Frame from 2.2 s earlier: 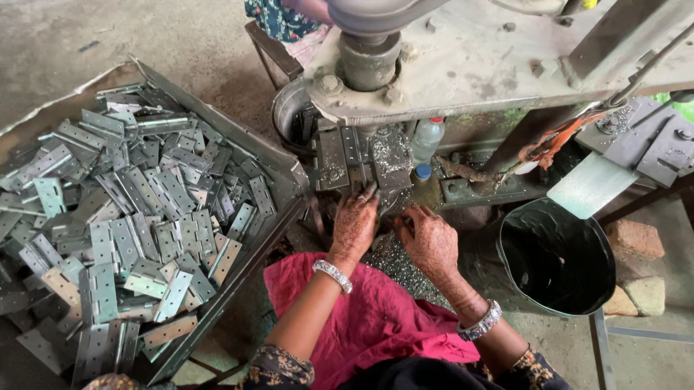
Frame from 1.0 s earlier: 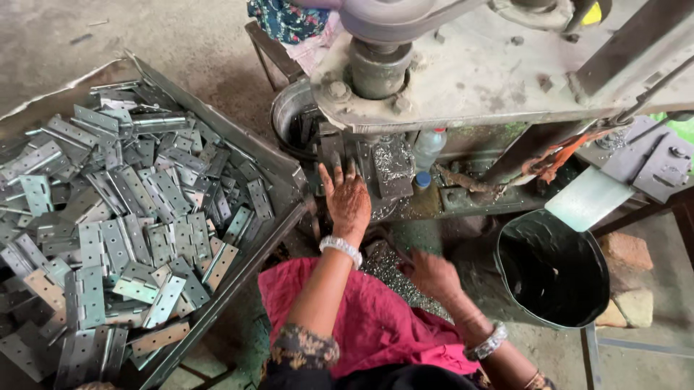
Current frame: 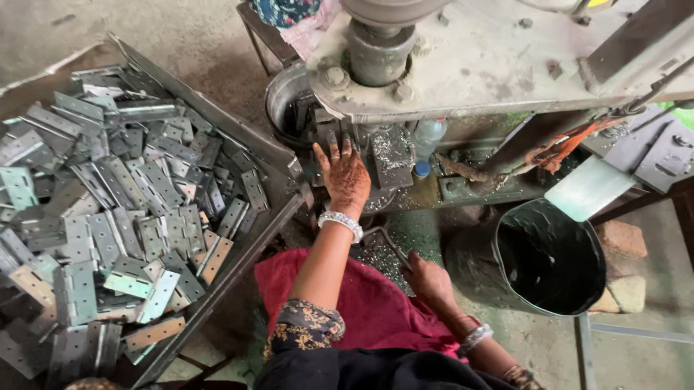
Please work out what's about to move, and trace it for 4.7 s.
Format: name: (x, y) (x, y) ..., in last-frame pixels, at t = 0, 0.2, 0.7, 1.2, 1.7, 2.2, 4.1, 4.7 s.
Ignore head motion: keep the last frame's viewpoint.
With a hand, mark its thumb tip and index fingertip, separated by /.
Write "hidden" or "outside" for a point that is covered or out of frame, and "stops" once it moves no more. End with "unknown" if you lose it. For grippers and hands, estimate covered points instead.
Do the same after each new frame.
left hand: (358, 157)/(351, 141) (355, 163)/(350, 140) (378, 179)/(372, 163) (366, 188)/(358, 178) (363, 170)/(351, 153) (365, 183)/(352, 168) unknown
right hand: (398, 265)/(412, 260) (398, 262)/(411, 249) (397, 247)/(408, 236) (389, 255)/(409, 237) (395, 261)/(410, 256) (397, 263)/(410, 258) (374, 232)/(384, 215) (370, 233)/(379, 219)

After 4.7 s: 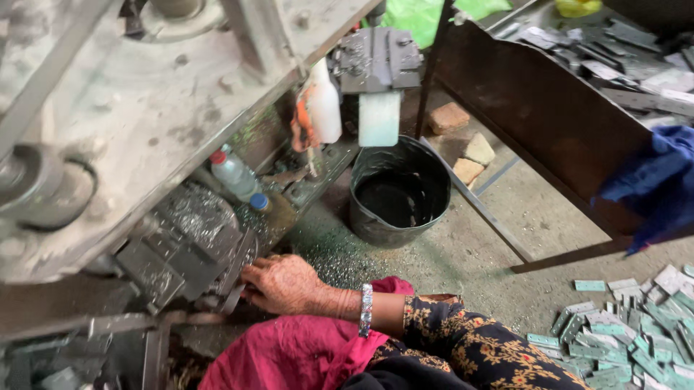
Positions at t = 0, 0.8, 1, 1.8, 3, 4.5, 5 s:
steel hinge: hidden (256, 269) (250, 263) (187, 246) (172, 233) hidden hidden
left hand: (113, 378)/(107, 374) (258, 288)/(252, 272) (251, 279)/(241, 261) (215, 255)/(192, 255) (198, 246)/(183, 238) (220, 254)/(199, 250) (219, 260)/(201, 256)
right hand: (247, 298)/(247, 279) (280, 262)/(277, 254) (274, 255)/(270, 234) (311, 289)/(319, 275) (307, 278)/(315, 260) (307, 285)/(317, 271) (309, 289)/(318, 273)

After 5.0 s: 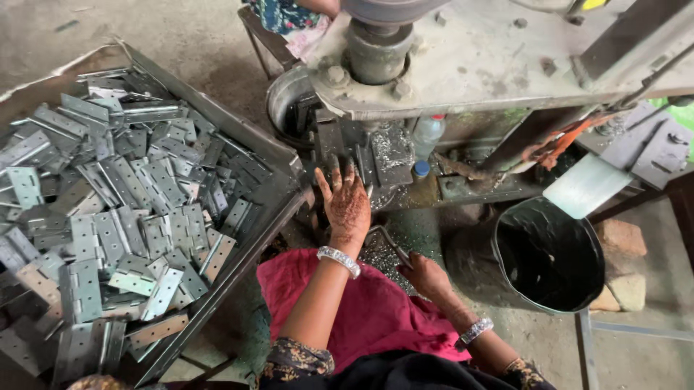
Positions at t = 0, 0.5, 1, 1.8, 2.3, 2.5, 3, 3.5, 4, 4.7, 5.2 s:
bent metal lever handle: (394, 246) (393, 238) (393, 234) (390, 231) hidden hidden hidden (389, 231) (395, 243) stops
steel hinge: hidden hidden hidden hidden (346, 211) (350, 211) (359, 184) (349, 169) (353, 166) (351, 154) (349, 148)
left hand: (362, 187)/(351, 173) (360, 171)/(352, 157) (359, 167)/(350, 156) (258, 216)/(242, 208) (340, 223)/(339, 211) (345, 226)/(341, 216) (367, 203)/(363, 193) (367, 191)/(356, 182) (369, 185)/(355, 167) (367, 179)/(355, 162) (360, 179)/(353, 157)
right hand: (396, 264)/(410, 259) (398, 259)/(414, 253) (400, 256)/(416, 248) (406, 233)/(411, 222) (355, 236)/(348, 220) (361, 236)/(367, 225) (397, 257)/(396, 246) (395, 255)/(409, 240) (400, 263)/(413, 259) stops

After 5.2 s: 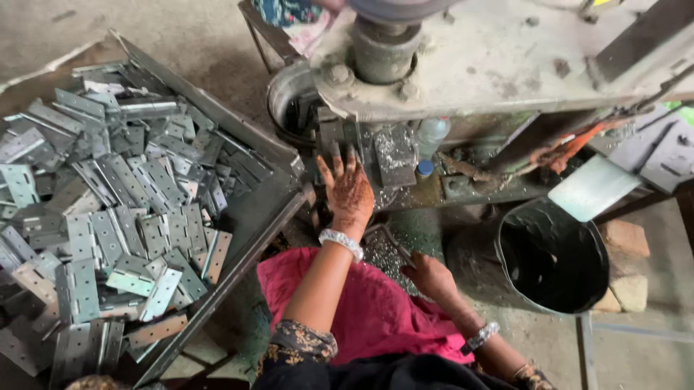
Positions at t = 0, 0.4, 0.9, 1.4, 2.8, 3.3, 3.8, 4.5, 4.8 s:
bent metal lever handle: (396, 243) (397, 244) (391, 230) (386, 226) (396, 242) (393, 232) (398, 233) (392, 225) (391, 228)
steel hinge: hidden hidden hidden hidden hidden hidden hidden (292, 191) (350, 171)
left hand: (363, 178)/(355, 155) (363, 164)/(355, 146) (377, 184)/(374, 165) (376, 193)/(356, 171) (364, 178)/(359, 167) (358, 167)/(353, 150) (308, 224)/(307, 212) (292, 198)/(286, 189) (357, 194)/(362, 184)
right hand: (398, 263)/(411, 257) (398, 266)/(412, 262) (393, 249)/(407, 236) (388, 243)/(407, 230) (398, 261)/(414, 258) (399, 254)/(415, 247) (408, 250)/(421, 234) (404, 230)/(410, 224) (401, 246)/(413, 232)

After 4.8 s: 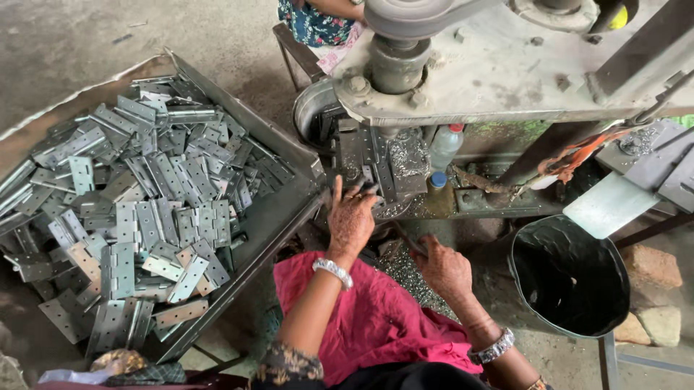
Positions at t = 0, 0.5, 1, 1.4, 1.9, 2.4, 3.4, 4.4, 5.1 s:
bent metal lever handle: (404, 236) (406, 241) (408, 255) (410, 253) (408, 251) (410, 251) (404, 236) (406, 247) (413, 247)
steel hinge: (367, 179) (368, 170) (368, 165) (370, 161) (367, 155) (366, 144) hidden hidden hidden
left hand: (372, 201)/(378, 192) (387, 190)/(368, 171) (386, 194)/(371, 175) (386, 185)/(374, 169) (378, 177)/(370, 161) (379, 169)/(372, 154) (390, 188)/(371, 173) (383, 174)/(372, 159) (378, 175)/(369, 157)
right hand: (413, 254)/(426, 241) (409, 265)/(425, 261) (410, 266)/(424, 264) (412, 265)/(427, 262) (410, 270)/(425, 264) (413, 273)/(427, 264) (407, 255)/(425, 241) (413, 267)/(427, 263) (413, 264)/(429, 258)

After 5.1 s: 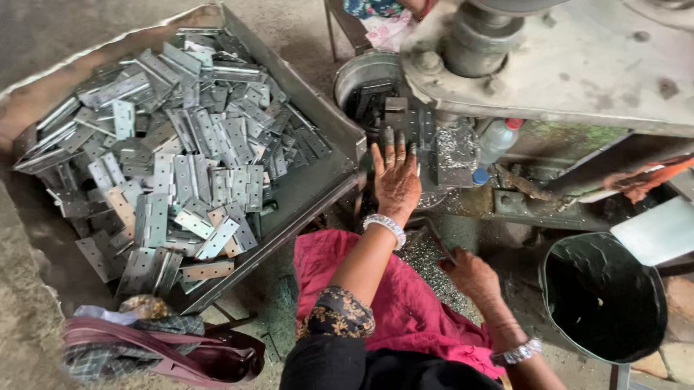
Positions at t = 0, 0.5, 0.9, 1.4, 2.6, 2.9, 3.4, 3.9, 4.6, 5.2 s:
bent metal lever handle: (439, 242) (438, 248) (443, 228) (437, 221) (434, 201) (438, 220) (434, 247) (433, 237) (435, 247) (432, 228)
steel hinge: hidden hidden hidden (309, 151) (409, 154) (410, 172) (407, 158) (408, 145) (409, 141) hidden
left hand: (417, 163)/(411, 142) (416, 162)/(411, 146) (273, 123)/(239, 106) (299, 156)/(295, 150) (416, 162)/(403, 148) (425, 198)/(413, 188) (421, 182)/(413, 165) (416, 169)/(411, 155) (418, 170)/(413, 150) (423, 189)/(406, 168)
right hand: (437, 259)/(454, 256) (437, 268)/(450, 264) (462, 225)/(472, 211) (451, 229)/(462, 222) (446, 196)/(458, 198) (450, 235)/(456, 230) (432, 263)/(448, 261) (438, 257)/(457, 255) (433, 263)/(447, 261) (442, 250)/(455, 239)

